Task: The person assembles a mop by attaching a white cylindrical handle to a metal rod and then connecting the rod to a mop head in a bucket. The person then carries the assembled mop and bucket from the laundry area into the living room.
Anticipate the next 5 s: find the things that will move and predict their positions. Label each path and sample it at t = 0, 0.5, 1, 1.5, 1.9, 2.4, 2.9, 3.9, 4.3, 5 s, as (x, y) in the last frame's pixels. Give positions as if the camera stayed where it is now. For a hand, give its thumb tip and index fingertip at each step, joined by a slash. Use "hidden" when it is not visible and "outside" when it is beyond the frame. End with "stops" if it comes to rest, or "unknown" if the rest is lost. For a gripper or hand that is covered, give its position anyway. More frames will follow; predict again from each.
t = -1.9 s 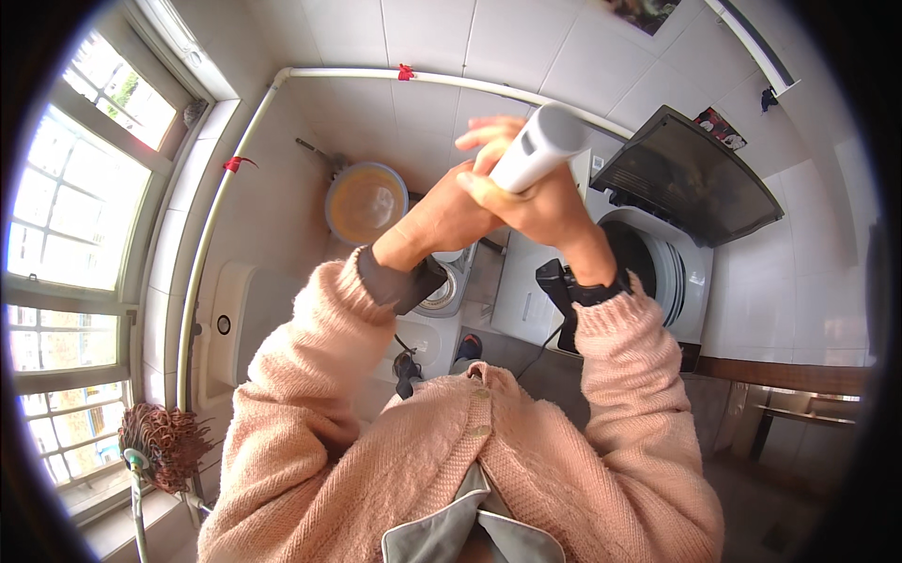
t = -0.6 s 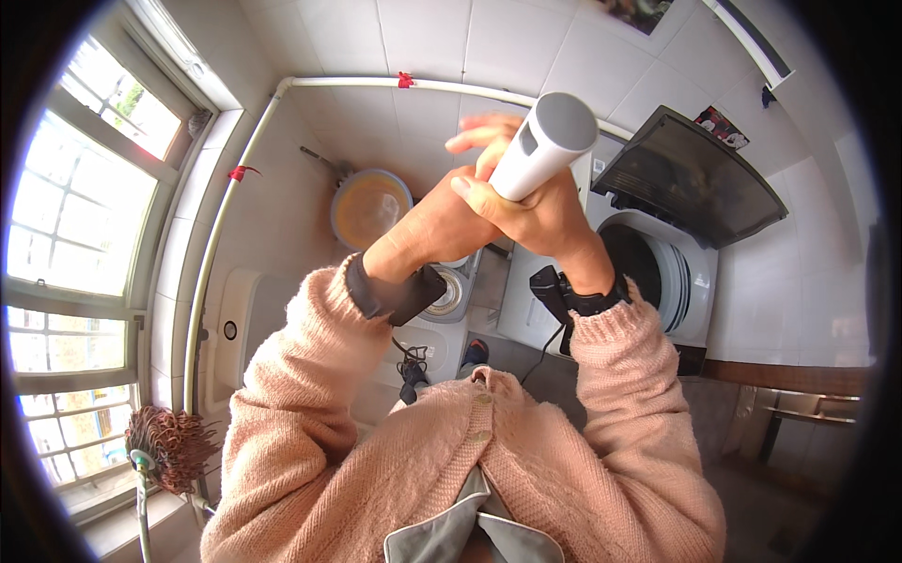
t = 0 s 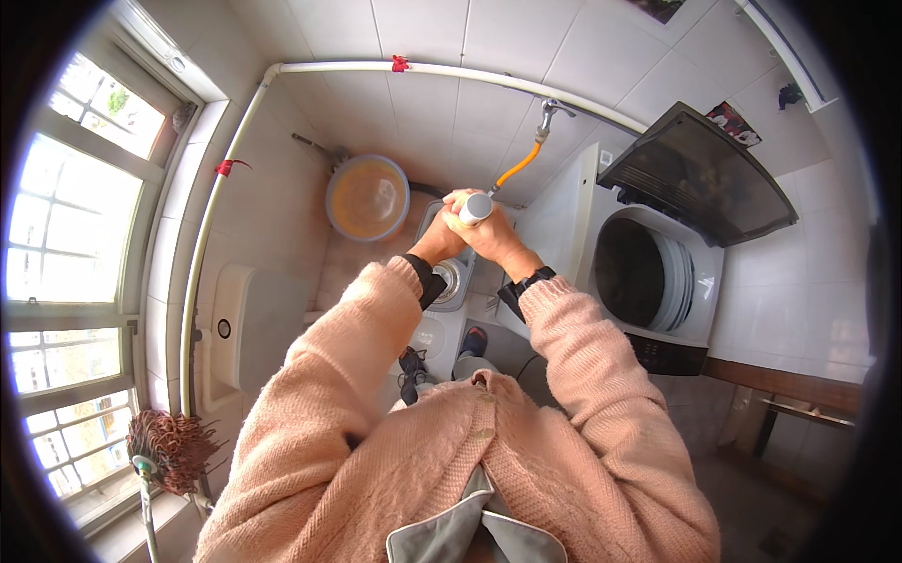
spin mop with white handle: (472, 213) (525, 146) (485, 175) (478, 202) (513, 143) (478, 202) (527, 128) (478, 200) (512, 141) (482, 216)
left hand: (479, 230)/(480, 216) (507, 198)/(519, 174) (487, 206)/(485, 191) (483, 218)/(489, 203) (510, 188)/(511, 172) (479, 222)/(483, 208) (503, 196)/(511, 177) (485, 217)/(493, 205) (498, 195)/(500, 182) (478, 236)/(486, 224)
right hand: (447, 217)/(455, 211) (473, 181)/(487, 178) (452, 186)/(459, 183) (450, 210)/(457, 205) (452, 170)/(471, 168) (450, 205)/(459, 199) (469, 168)/(487, 157) (451, 214)/(462, 204) (458, 170)/(474, 170) (453, 225)/(463, 216)

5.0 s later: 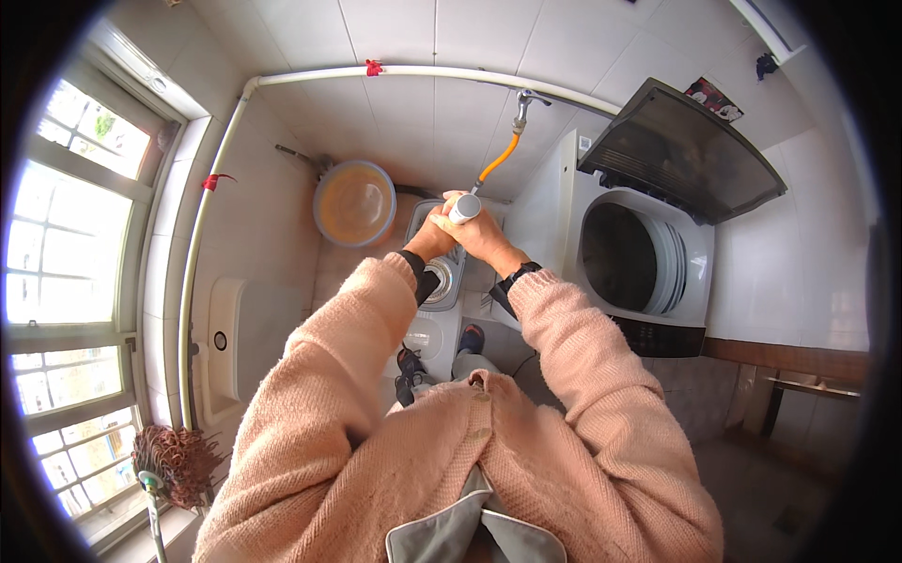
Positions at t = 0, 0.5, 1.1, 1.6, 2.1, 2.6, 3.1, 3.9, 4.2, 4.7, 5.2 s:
spin mop with white handle: (464, 211) (483, 144) (449, 204) (426, 206) (410, 206) (416, 209) (466, 170) (359, 143) (389, 105) (398, 105) (347, 150)
left hand: (463, 232)/(470, 219) (488, 193)/(492, 174) (452, 221)/(455, 210) (454, 218)/(445, 214) (443, 214)/(433, 211) (449, 215)/(440, 212) (468, 216)/(456, 188) (395, 148)/(392, 172) (420, 110)/(408, 135) (432, 90)/(418, 119) (323, 23)/(345, 91)
right hand: (434, 221)/(445, 212) (421, 179)/(442, 173) (423, 217)/(431, 198) (539, 118)/(558, 97) (528, 119)/(543, 102) (503, 135)/(506, 131) (420, 184)/(433, 182) (510, 252)/(510, 231) (518, 276)/(518, 267) (533, 263)/(530, 256) (546, 258)/(540, 253)

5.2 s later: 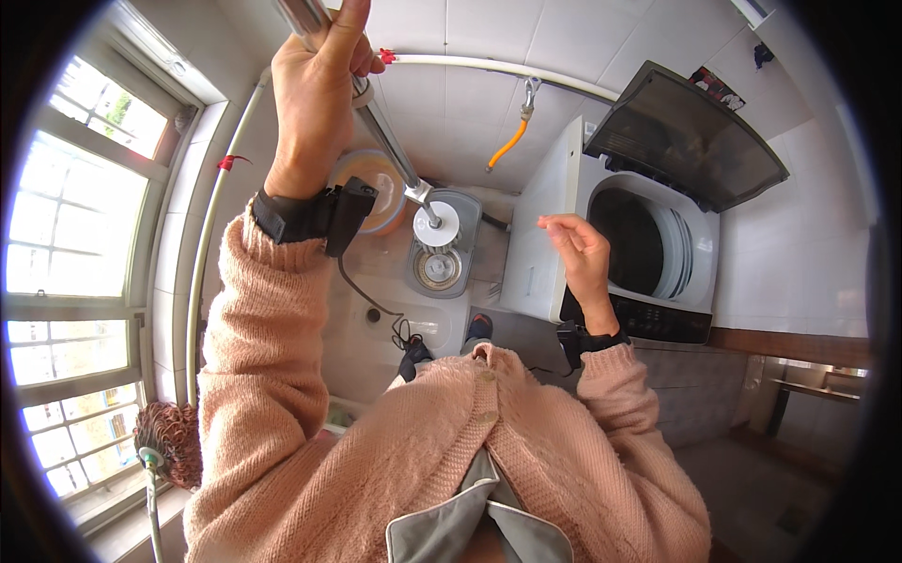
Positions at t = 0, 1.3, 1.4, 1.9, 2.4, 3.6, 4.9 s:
spin mop with white handle: (366, 110) (374, 152) (377, 155) (392, 152) (410, 152) (451, 141) (421, 158)
left hand: outside/(366, 60) (404, 85)/(402, 127) (413, 93)/(407, 134) (433, 116)/(427, 143) (456, 159)/(435, 185) (465, 218)/(453, 222) (433, 224)/(431, 196)
right hand: (552, 227)/(546, 223) (547, 249)/(540, 246) (547, 246)/(539, 243) (539, 241)/(532, 238) (518, 187)/(511, 179) (371, 165)/(391, 168) (359, 197)/(379, 200)

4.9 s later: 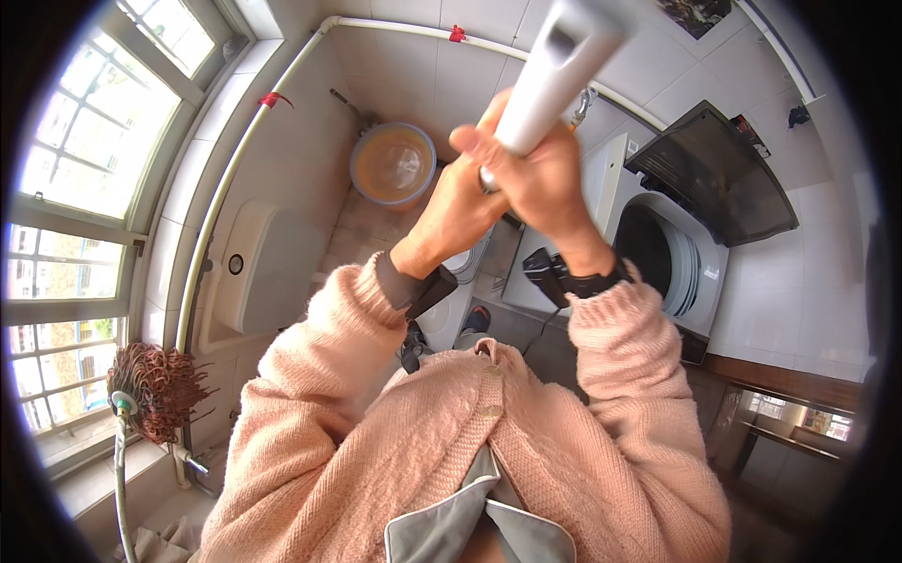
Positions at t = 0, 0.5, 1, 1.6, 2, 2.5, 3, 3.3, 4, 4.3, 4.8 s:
spin mop with white handle: (524, 127) (499, 175) (570, 125) (498, 178) (534, 173) (539, 155) (498, 199) (503, 185) (514, 184) (501, 189) (596, 137)
left hand: (510, 193)/(510, 167) (505, 206)/(504, 166) (555, 186)/(559, 122) (506, 211)/(508, 172) (529, 218)/(535, 182) (525, 212)/(530, 149) (501, 227)/(504, 205) (503, 220)/(505, 181) (513, 218)/(518, 193) (501, 223)/(505, 193) (579, 208)/(584, 138)
right hand: (472, 143)/(487, 152) (459, 191)/(476, 192) (502, 142)/(523, 136) (458, 193)/(472, 196) (474, 190)/(489, 186) (482, 195)/(497, 186) (461, 212)/(471, 205) (466, 208)/(477, 201) (470, 202)/(481, 195) (463, 209)/(473, 204) (521, 158)/(535, 152)

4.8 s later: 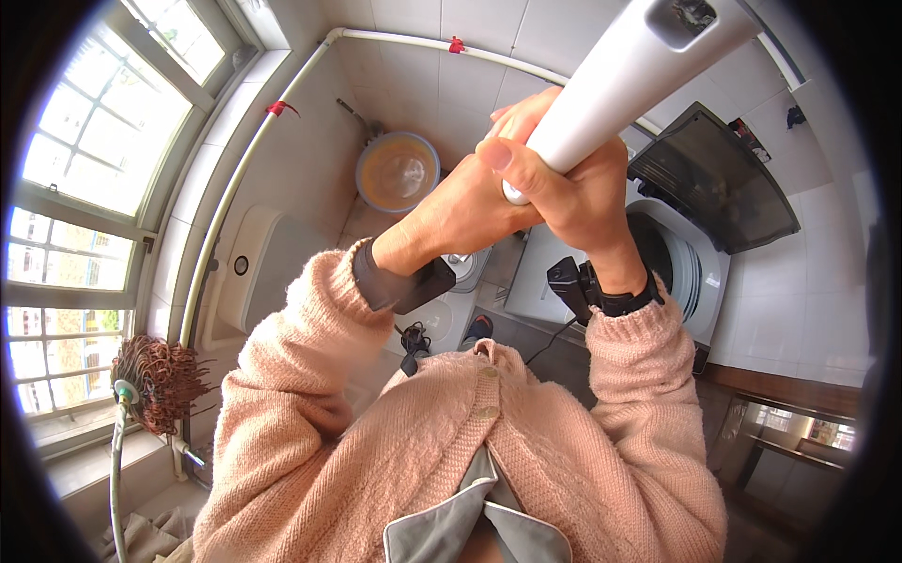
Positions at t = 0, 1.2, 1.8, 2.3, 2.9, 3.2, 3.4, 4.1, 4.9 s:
spin mop with white handle: (567, 135) (564, 140) (498, 188) (551, 149) (565, 135) (502, 177) (493, 196) (540, 141) (519, 164)
left hand: (556, 207)/(560, 139) (547, 212)/(556, 143) (504, 224)/(507, 200) (530, 211)/(533, 162) (535, 216)/(531, 194) (504, 217)/(508, 195) (500, 222)/(504, 200) (538, 216)/(540, 171) (523, 225)/(528, 177)
right hand: (487, 156)/(502, 151) (486, 166)/(499, 154) (458, 204)/(469, 201) (499, 179)/(505, 172) (482, 157)/(508, 159) (453, 197)/(473, 198) (450, 205)/(463, 213) (466, 172)/(485, 166) (474, 183)/(486, 186)

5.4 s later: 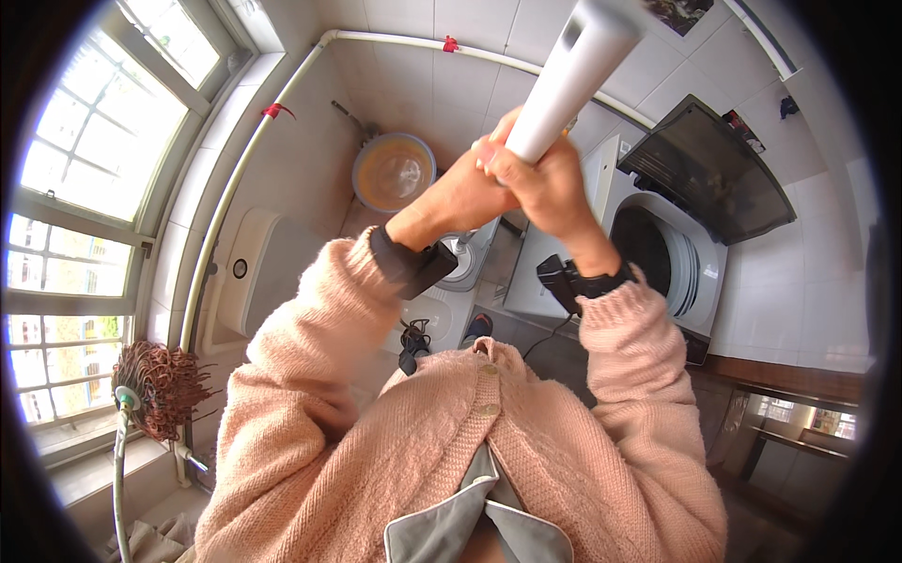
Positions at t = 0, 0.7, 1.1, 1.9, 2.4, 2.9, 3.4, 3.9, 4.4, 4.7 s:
spin mop with white handle: (537, 127) (524, 165) (566, 138) (491, 223) (475, 207) (486, 218) (481, 224) (477, 222) (479, 225) (485, 225)
left hand: (537, 194)/(544, 153) (520, 219)/(520, 168) (551, 210)/(559, 172) (399, 273)/(392, 269) (370, 303)/(370, 305) (356, 316)/(357, 319) (408, 309)/(409, 314) (416, 316)/(419, 321) (461, 283)/(464, 289) (492, 279)/(495, 284)
right hand: (486, 154)/(494, 150) (476, 199)/(487, 191) (500, 168)/(510, 168) (459, 232)/(468, 228) (448, 206)/(459, 209) (460, 216)/(472, 215) (467, 225)/(478, 220) (465, 223)/(476, 216) (469, 222)/(478, 215) (475, 223)/(485, 215)

